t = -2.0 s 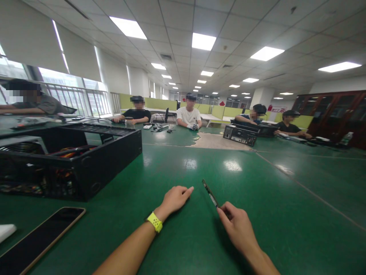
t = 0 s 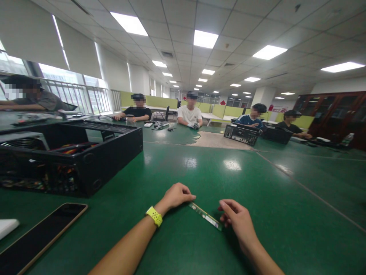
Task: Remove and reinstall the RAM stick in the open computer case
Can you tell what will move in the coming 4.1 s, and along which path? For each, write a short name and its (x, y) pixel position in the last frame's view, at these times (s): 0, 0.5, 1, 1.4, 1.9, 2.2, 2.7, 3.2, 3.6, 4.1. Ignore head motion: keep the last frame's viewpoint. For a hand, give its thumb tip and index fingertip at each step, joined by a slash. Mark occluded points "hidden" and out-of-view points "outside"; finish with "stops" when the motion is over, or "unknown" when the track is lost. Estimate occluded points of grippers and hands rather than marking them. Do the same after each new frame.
green RAM stick: (205, 216) (204, 215) (204, 214) (204, 211) (206, 211) (217, 210) (222, 187) (219, 188) (219, 189) (203, 204)
left hand: (196, 197)/(190, 200) (193, 205)/(192, 202) (192, 209)/(191, 208) (192, 210)/(190, 209) (194, 215)/(193, 212) (203, 214)/(200, 212) (195, 214)/(180, 207) (186, 173)/(179, 185) (190, 176)/(182, 189) (194, 178)/(185, 191)
right hand: (220, 202)/(218, 205) (215, 224)/(217, 222) (218, 214)/(221, 219) (217, 209)/(220, 216) (218, 207)/(219, 212) (230, 199)/(230, 202) (235, 194)/(236, 198) (221, 202)/(222, 207) (223, 206)/(220, 210) (211, 219)/(209, 230)

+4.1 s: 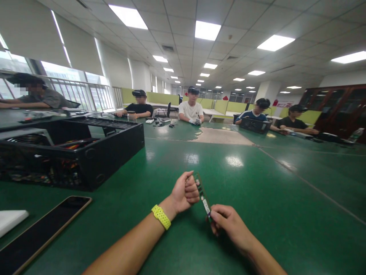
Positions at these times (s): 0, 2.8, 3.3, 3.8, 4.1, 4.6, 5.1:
green RAM stick: (203, 199) hidden hidden hidden (262, 150) hidden hidden
open computer case with black fan: hidden (294, 193) (277, 197) (250, 176) (217, 161) (214, 172) (215, 179)
left hand: (194, 173)/(185, 186) (242, 185)/(239, 185) (231, 156)/(230, 164) (216, 162)/(222, 165) (219, 171)/(217, 160) (261, 196)/(234, 185) (212, 171)/(210, 163)

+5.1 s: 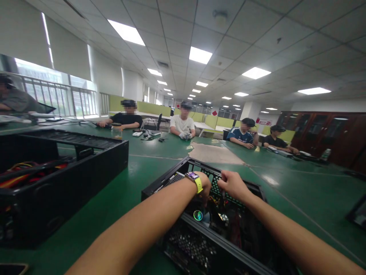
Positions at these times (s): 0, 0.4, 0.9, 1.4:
open computer case with black fan: (214, 225) (201, 237) stops
left hand: (209, 210)/(206, 197) (197, 201)/(192, 197) (220, 242)/(214, 225) (213, 205)/(212, 203)
right hand: (219, 183)/(221, 186) (215, 205)/(217, 199) unknown

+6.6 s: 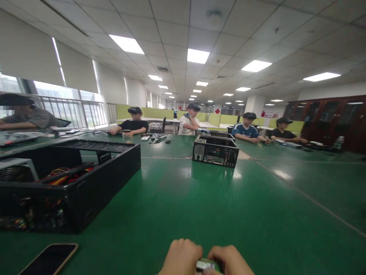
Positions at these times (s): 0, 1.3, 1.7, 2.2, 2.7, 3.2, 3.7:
green RAM stick: (206, 265) (207, 246) (203, 254) (205, 258) (200, 264) stops
left hand: (204, 269)/(197, 265) (198, 230)/(187, 236) (200, 232)/(189, 238) (199, 229)/(190, 240) (197, 230)/(193, 242) (193, 229)/(196, 235) (194, 229)/(196, 236)
right hand: outside/(208, 271) (217, 263)/(224, 265) outside outside outside outside outside

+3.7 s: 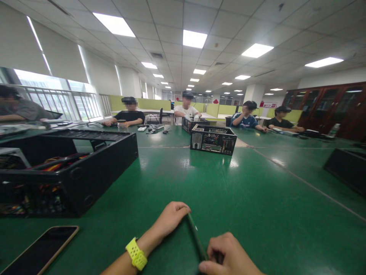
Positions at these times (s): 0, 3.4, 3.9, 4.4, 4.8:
open computer case with teal fan: (348, 170) (238, 205) (238, 211) (218, 190) (215, 178)
left hand: (191, 209)/(193, 215) (213, 185)/(206, 185) (179, 265)/(183, 215) (174, 187)/(175, 169) (188, 146)/(185, 146)
right hand: (201, 272)/(211, 270) (306, 217)/(287, 202) unknown

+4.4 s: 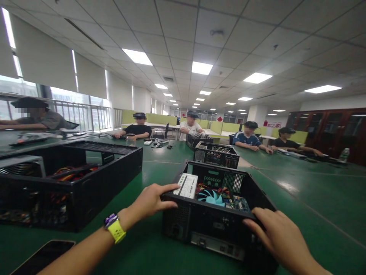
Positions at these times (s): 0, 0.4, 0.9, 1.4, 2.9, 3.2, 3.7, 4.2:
open computer case with teal fan: (220, 214) (217, 200) (217, 200) (217, 200) (217, 200) (217, 200) (224, 193) (201, 153)
left hand: (176, 206)/(178, 187) (192, 164)/(189, 165) (211, 182)/(212, 181) (212, 188)/(214, 185) (211, 185)/(213, 186) (214, 180)/(214, 180) (239, 161)/(240, 162) unknown
right hand: (247, 221)/(252, 220) (225, 189)/(224, 190) (220, 193)/(221, 191) (217, 192)/(220, 190) (221, 191)/(223, 189) (220, 184)/(221, 183) (202, 219)/(194, 207) (191, 175)/(191, 166)

